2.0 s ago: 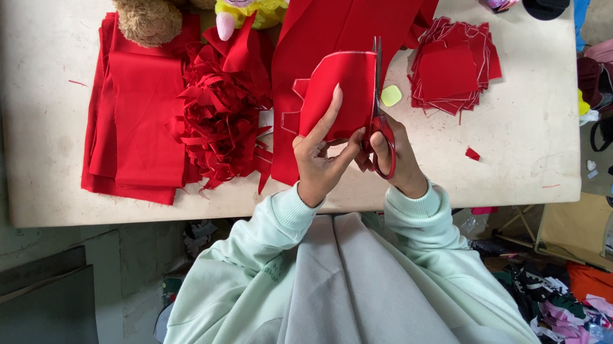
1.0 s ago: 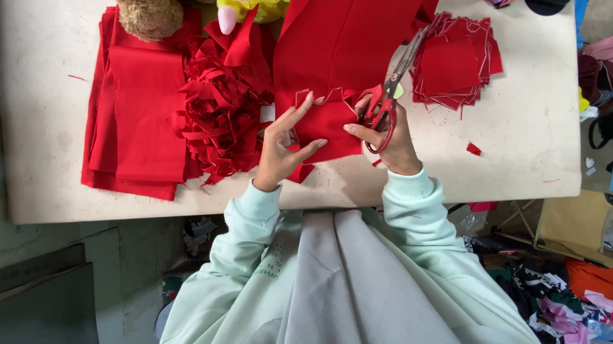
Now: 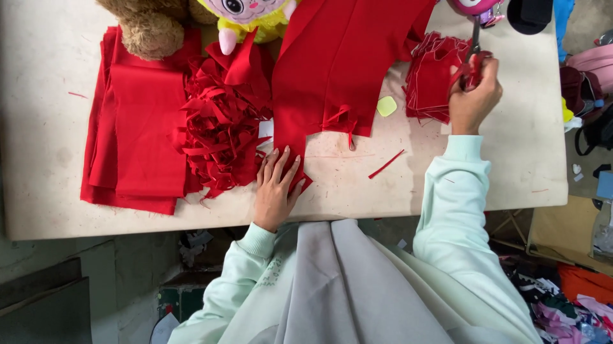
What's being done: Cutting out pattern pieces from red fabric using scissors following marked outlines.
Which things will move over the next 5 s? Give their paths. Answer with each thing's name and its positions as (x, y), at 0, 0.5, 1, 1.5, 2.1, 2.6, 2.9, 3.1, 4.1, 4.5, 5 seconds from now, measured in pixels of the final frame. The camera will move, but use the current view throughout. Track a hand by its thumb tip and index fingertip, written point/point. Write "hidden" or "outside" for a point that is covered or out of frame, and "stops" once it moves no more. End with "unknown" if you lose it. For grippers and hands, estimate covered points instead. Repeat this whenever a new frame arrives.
red-handled scissors: (474, 55) (387, 102) (373, 134) (427, 115) (423, 132) (422, 134) (427, 136) stops
white paper pattern template: (265, 129) (265, 129) (265, 129) (265, 129) (265, 131) (267, 120) (263, 120) (276, 128) (341, 120) (366, 91) (364, 103)
small tangled red fabric scrap: (342, 121) (342, 121) (377, 129) (415, 132) (413, 141) stops
left hand: (302, 179)/(299, 157) (300, 181)/(302, 167) (293, 173)/(295, 160) (280, 150)/(272, 129) (267, 145)/(258, 119) (262, 135)/(257, 128) (253, 132)/(250, 133) (264, 140)/(272, 139) (289, 126)/(292, 123) (290, 147)/(291, 125) (297, 175)/(295, 151)
right hand: (451, 64)/(472, 63) (357, 117)/(374, 91) (372, 141)/(377, 127) (426, 132)/(441, 118) (425, 156)/(438, 131) (418, 150)/(443, 125) (424, 136)/(449, 118) (381, 140)/(395, 117) (359, 130)/(352, 126) (369, 101)/(408, 56) (373, 110)/(376, 111)

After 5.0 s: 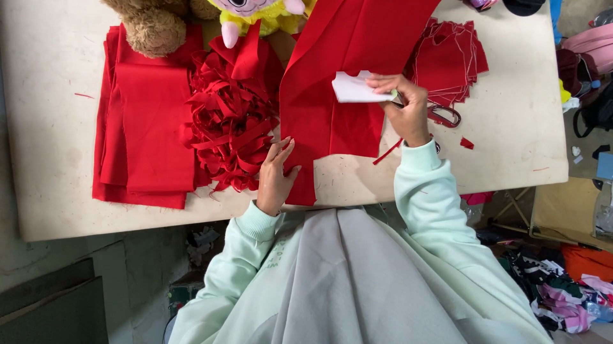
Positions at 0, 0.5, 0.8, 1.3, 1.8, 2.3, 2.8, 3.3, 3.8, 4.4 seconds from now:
white paper pattern template: (360, 88) (349, 124) (349, 123) (349, 109) (349, 113) (349, 115) (348, 118) (348, 118) (342, 119) (342, 119)
long red fabric sheet: (335, 67) (334, 76) (337, 73) (352, 50) (357, 45) (344, 51) stops
left hand: (298, 166)/(295, 142) (293, 153)/(290, 133) (312, 125)/(314, 103) (338, 102)/(342, 78) (341, 117)/(337, 71) (335, 136)/(332, 80) (335, 138)/(332, 81) (335, 134)/(335, 97) (330, 136)/(327, 104) (325, 134)/(317, 100)
right hand: (369, 95)/(373, 96) (353, 151)/(352, 136) (357, 145)/(352, 136) (358, 133)/(351, 125) (357, 134)/(351, 130) (371, 123)/(365, 113) (361, 132)/(360, 125) (361, 135)/(357, 125) (358, 136)/(352, 127) (357, 137)/(351, 128)

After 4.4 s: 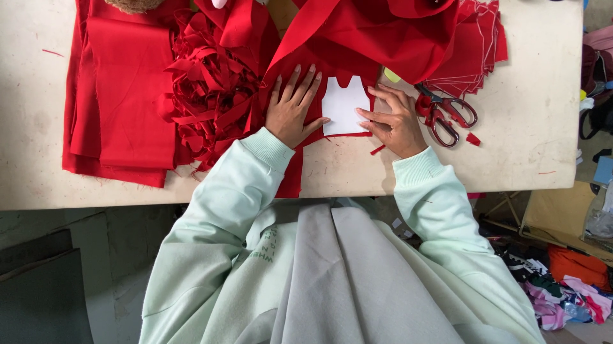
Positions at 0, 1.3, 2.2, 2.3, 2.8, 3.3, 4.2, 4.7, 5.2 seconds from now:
yellow tailor's chalk: (392, 75) (387, 87) (364, 85) (370, 75) (370, 77) (368, 75) (377, 91) (368, 73) (375, 91)
left hand: (328, 116)/(321, 77) (332, 121)/(341, 101) (339, 123)/(357, 113) (338, 124)/(357, 113) (342, 122)/(359, 111) (352, 129)/(361, 114) (353, 127)/(364, 108) stops
right hand: (362, 122)/(356, 112) (381, 100)/(393, 72) (365, 87)/(365, 69) (371, 78)/(374, 58) (372, 76)/(374, 65) (367, 76)/(368, 65) (376, 92)/(371, 80) (368, 72)/(366, 61) (374, 90)/(370, 80)

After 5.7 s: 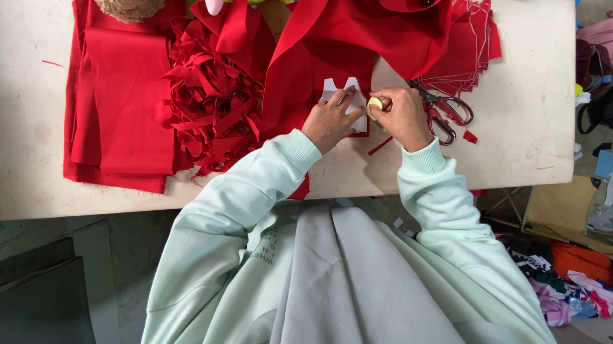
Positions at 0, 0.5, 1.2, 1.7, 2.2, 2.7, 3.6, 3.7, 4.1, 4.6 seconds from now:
yellow tailor's chalk: (374, 107) (375, 133) (366, 83) (363, 76) (356, 67) (352, 69) (354, 70) (357, 70) (359, 66) (354, 70)
right hand: (372, 108)/(370, 95) (375, 135)/(371, 122) (367, 85)/(367, 71) (365, 77)/(363, 65) (357, 69)/(356, 60) (347, 70)/(350, 68) (349, 71)/(353, 69) (352, 71)/(355, 70) (358, 68)/(360, 63) (352, 71)/(349, 73)

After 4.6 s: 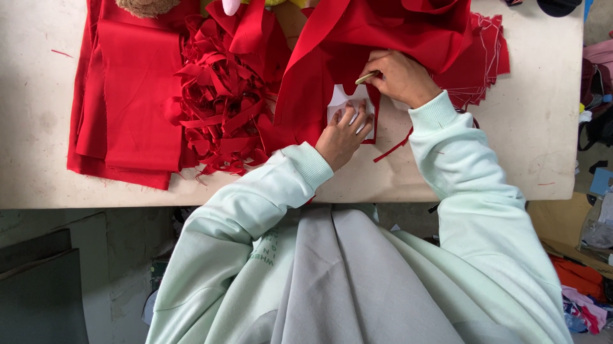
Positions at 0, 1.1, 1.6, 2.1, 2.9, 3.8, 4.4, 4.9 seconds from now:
yellow tailor's chalk: (366, 77) (350, 88) (349, 82) (352, 72) (344, 78) (338, 78) (332, 95) (325, 92)
left hand: (355, 140)/(367, 118) (350, 138)/(366, 118) (351, 138)/(367, 118) (351, 137)/(366, 118) (349, 138)/(366, 119) (359, 140)/(367, 118) (369, 145)/(365, 124) (368, 145)/(366, 119)
right hand: (364, 78)/(361, 80) (354, 89)/(349, 85) (350, 88)/(347, 83) (349, 78)/(351, 71) (338, 79)/(346, 85) (340, 78)/(335, 79) (341, 88)/(332, 97) (324, 95)/(327, 94)

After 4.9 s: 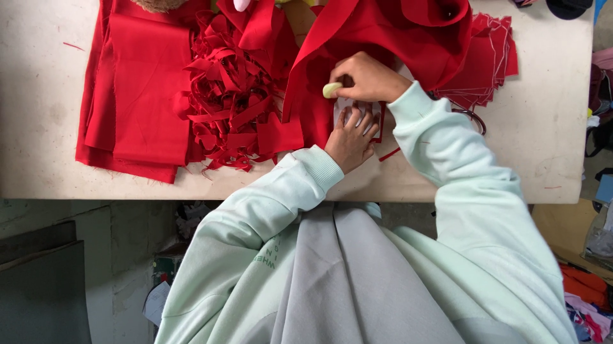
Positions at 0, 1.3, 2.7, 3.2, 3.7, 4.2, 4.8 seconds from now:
yellow tailor's chalk: (332, 90) (397, 81) (392, 83) (392, 84) (379, 91) (379, 90) (379, 84)
left hand: (374, 144)/(373, 118) (363, 138)/(370, 115) (364, 139)/(370, 112) (364, 139)/(371, 112) (358, 148)/(362, 110) (314, 176)/(309, 140) (378, 154)/(367, 133)
right hand: (331, 93)/(335, 91) (398, 76)/(393, 81) (389, 79)/(387, 82) (390, 79)/(388, 81) (374, 90)/(377, 91) (376, 88)/(377, 91) (372, 84)/(376, 88)

